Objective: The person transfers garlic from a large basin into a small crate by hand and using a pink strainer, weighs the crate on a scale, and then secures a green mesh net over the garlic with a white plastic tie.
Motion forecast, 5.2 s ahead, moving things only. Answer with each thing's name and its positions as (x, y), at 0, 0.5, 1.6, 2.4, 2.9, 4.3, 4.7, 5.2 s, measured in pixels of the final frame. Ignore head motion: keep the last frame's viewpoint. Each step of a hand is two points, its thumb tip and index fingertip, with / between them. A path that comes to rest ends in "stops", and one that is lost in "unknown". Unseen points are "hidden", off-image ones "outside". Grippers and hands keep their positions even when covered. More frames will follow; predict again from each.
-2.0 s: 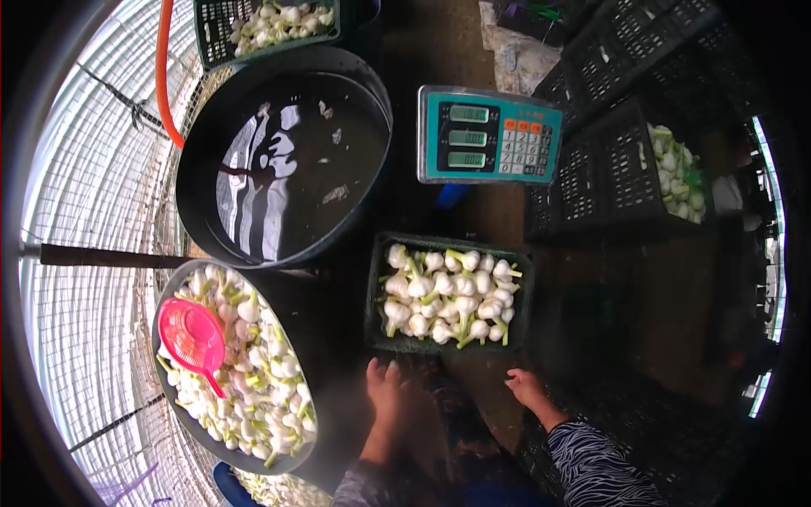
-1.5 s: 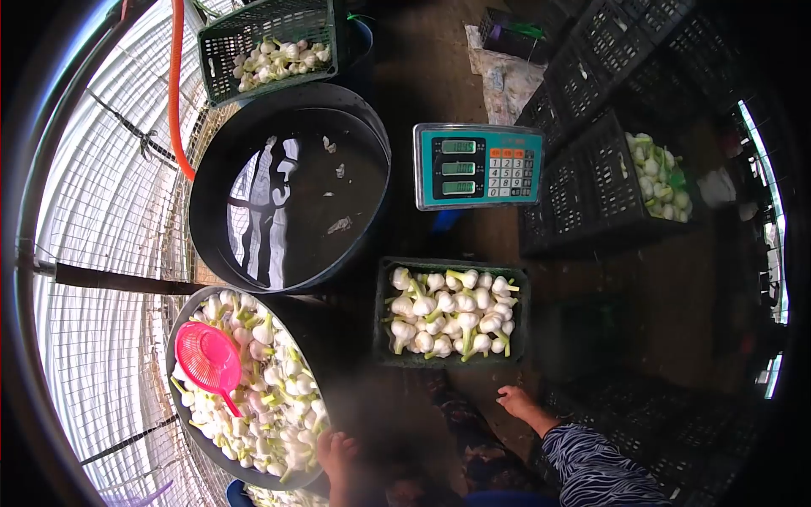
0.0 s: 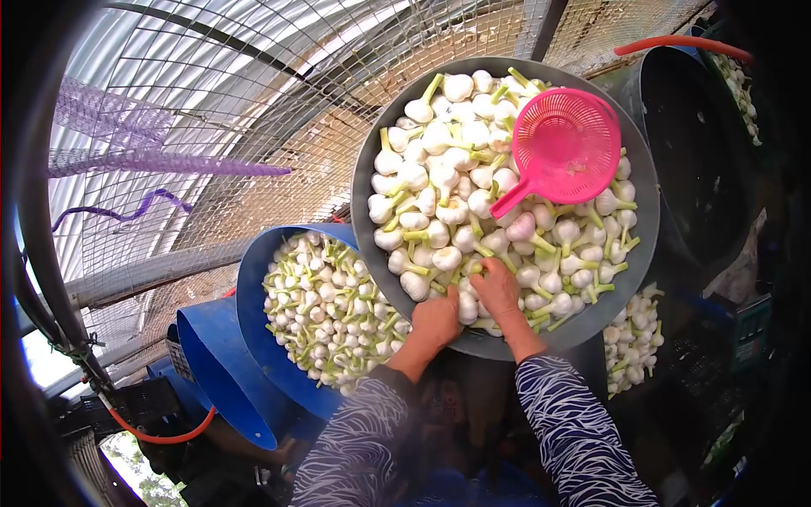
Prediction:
bunch of white garlic bulbs: hidden (403, 176) (420, 253) (636, 350) (657, 344) hidden hidden hidden
bunch of white garlic bulbs: (474, 292) (452, 285) (449, 293) (657, 396) (663, 365) hidden hidden hidden
left hand: (454, 318)/(449, 295) (405, 197)/(397, 188) (433, 265)/(430, 256) (637, 365)/(635, 363) (653, 370)/(649, 356) (396, 400)/(392, 383) (385, 416)/(378, 395) (415, 378)/(405, 354)
right hand: (477, 272)/(481, 263) (443, 277)/(466, 254) (449, 289)/(459, 271) (664, 388)/(680, 380) (669, 368)/(667, 367) (578, 464)/(579, 462) (557, 467)/(561, 464) (562, 484)/(566, 479)

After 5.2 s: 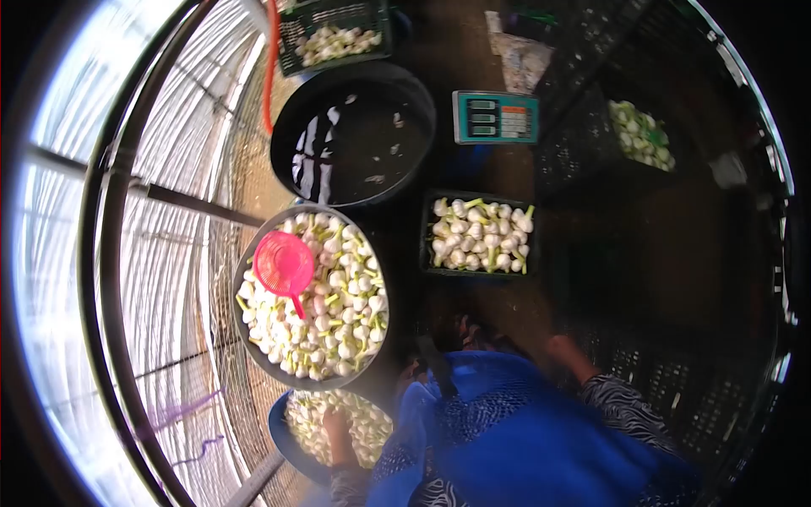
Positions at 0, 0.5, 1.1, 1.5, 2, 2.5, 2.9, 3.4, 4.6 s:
pair of white garlic bulbs: hidden hidden (352, 283) (337, 285) (349, 270) (442, 243) (450, 235) hidden hidden
small white plastic tie: hidden hidden hidden hidden hidden hidden hidden (469, 278) (380, 309)
left hand: (343, 407)/(335, 403) (356, 385)/(348, 386) (332, 382)/(332, 390) (333, 381)/(333, 391) (336, 381)/(338, 384) (334, 382)/(338, 382) (333, 384)/(337, 386) (337, 395)/(342, 394) (334, 382)/(336, 383)
right hand: (547, 353)/(549, 346) (416, 314)/(413, 306) (353, 286)/(350, 276) (339, 292)/(332, 286) (357, 263)/(353, 261) (452, 239)/(449, 235) (456, 230)/(455, 228) (470, 277)/(469, 274) (382, 307)/(375, 300)

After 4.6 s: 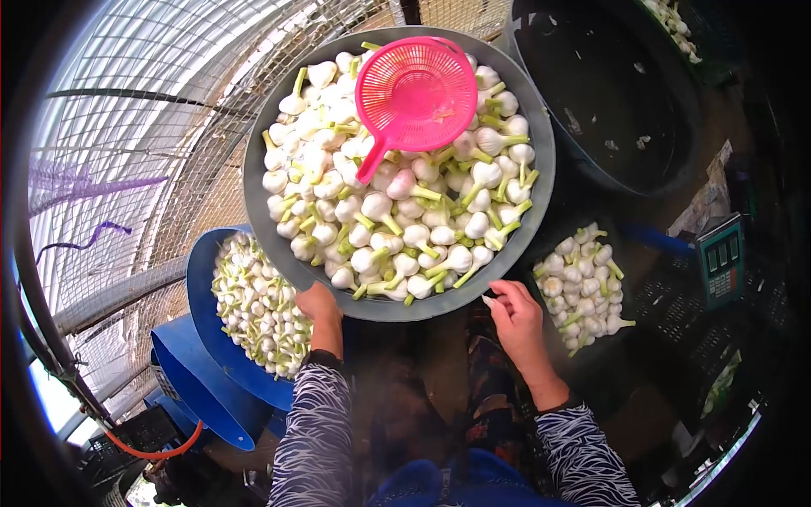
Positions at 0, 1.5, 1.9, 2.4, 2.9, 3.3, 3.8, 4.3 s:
white garlic bulb: hidden (612, 320) (595, 336) (583, 338) hidden hidden hidden hidden
small white plastic tie: (489, 302) hidden hidden (554, 359) (506, 370) hidden hidden hidden
left hand: (315, 282)/(315, 282) (325, 302)/(321, 298) (311, 293)/(311, 292) (298, 291)/(297, 292) (303, 288)/(302, 288) (312, 291)/(310, 292) (319, 281)/(307, 280) (483, 294)/(469, 278)
right hand: (493, 302)/(495, 285) (616, 347)/(622, 338) (600, 343)/(604, 338) (557, 359)/(560, 355) (509, 370)/(511, 363) (505, 357)/(505, 350) (506, 373)/(504, 365) (536, 382)/(536, 377)

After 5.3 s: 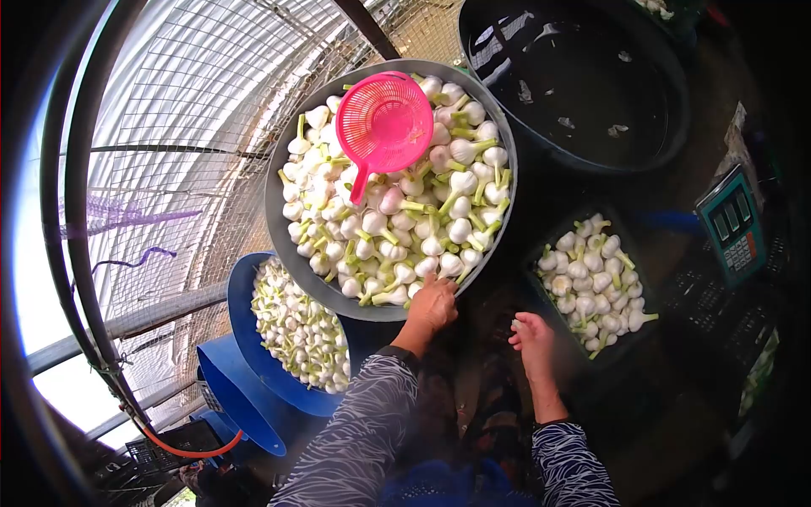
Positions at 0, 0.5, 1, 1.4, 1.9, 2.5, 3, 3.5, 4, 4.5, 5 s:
small dark green crate: (593, 284) (593, 284) (593, 284) (593, 284) (593, 284) (593, 284) (593, 284) (593, 284) (593, 288) (599, 291) (673, 376)
white garlic bulb: hidden (430, 235) (475, 271) (625, 328) hidden hidden hidden hidden hidden hidden hidden
small white plastic tie: (516, 326) hidden hidden hidden (577, 399) hidden hidden hidden hidden hidden hidden
left hand: (452, 307)/(453, 295) (450, 292)/(449, 287) (455, 301)/(459, 290) (446, 298)/(446, 285) (456, 296)/(455, 284) (466, 302)/(465, 289) (454, 297)/(456, 285) (447, 302)/(447, 280) (569, 240)/(561, 224) (585, 234)/(571, 234) (678, 322)/(658, 325)
right hand: (516, 324)/(516, 316) (422, 255)/(425, 248) (489, 279)/(496, 260) (648, 339)/(631, 334) (584, 395)/(579, 392) (576, 405)/(573, 402) (570, 406)/(568, 404) (593, 386)/(594, 384) (625, 340)/(627, 344) (634, 343)/(632, 350) (700, 425)/(697, 430)

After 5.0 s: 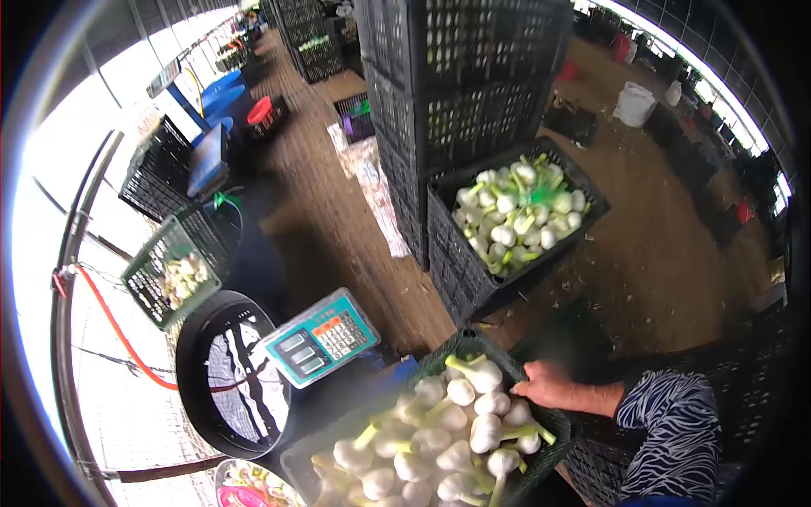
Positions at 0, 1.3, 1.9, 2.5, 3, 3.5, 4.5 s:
small dark green crate: (428, 444) (541, 205) (546, 203) (533, 195) (534, 192) (545, 188) (542, 175)
left hand: (328, 486)/(336, 491) (425, 199)/(420, 216) (422, 201)/(417, 216) (431, 197)/(426, 197) (434, 196)/(431, 195) (444, 181)/(440, 183) (350, 190)/(374, 198)
right hand: (514, 391)/(529, 383) (622, 170)/(623, 172) (627, 170)/(627, 172) (624, 170)/(631, 171) (625, 170)/(634, 173) (627, 166)/(629, 164) (605, 126)/(605, 125)

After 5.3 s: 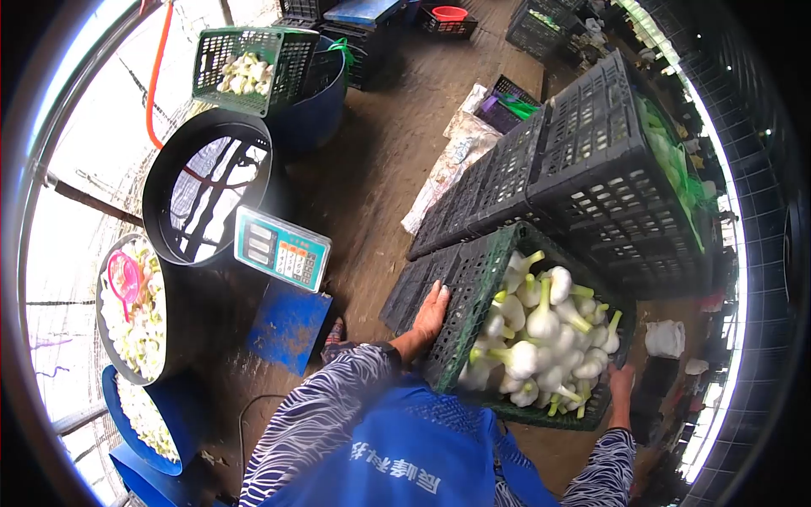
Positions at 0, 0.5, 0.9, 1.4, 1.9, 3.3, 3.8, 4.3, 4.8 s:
small dark green crate: (539, 332) (519, 336) (524, 326) (538, 336) (549, 334) (534, 337) (534, 337) (534, 337) (539, 332)
green mesh net: hidden hidden hidden hidden hidden (603, 416) (544, 418) (572, 393) (544, 363)
left hand: (445, 289)/(437, 282) (451, 297)/(448, 287) (453, 290)/(456, 284) (462, 326)/(457, 331) (464, 339)/(460, 353) (476, 377)/(462, 375) (445, 400)/(424, 409) (522, 280)/(499, 300) (488, 220)/(481, 241)
right hand: (610, 365)/(616, 361) (610, 365)/(617, 360) (620, 373)/(616, 370) (571, 422)/(562, 411) (570, 425)/(571, 418) (630, 416)/(637, 403) (518, 447)/(556, 418) (592, 389)/(592, 388) (633, 332)/(624, 338)

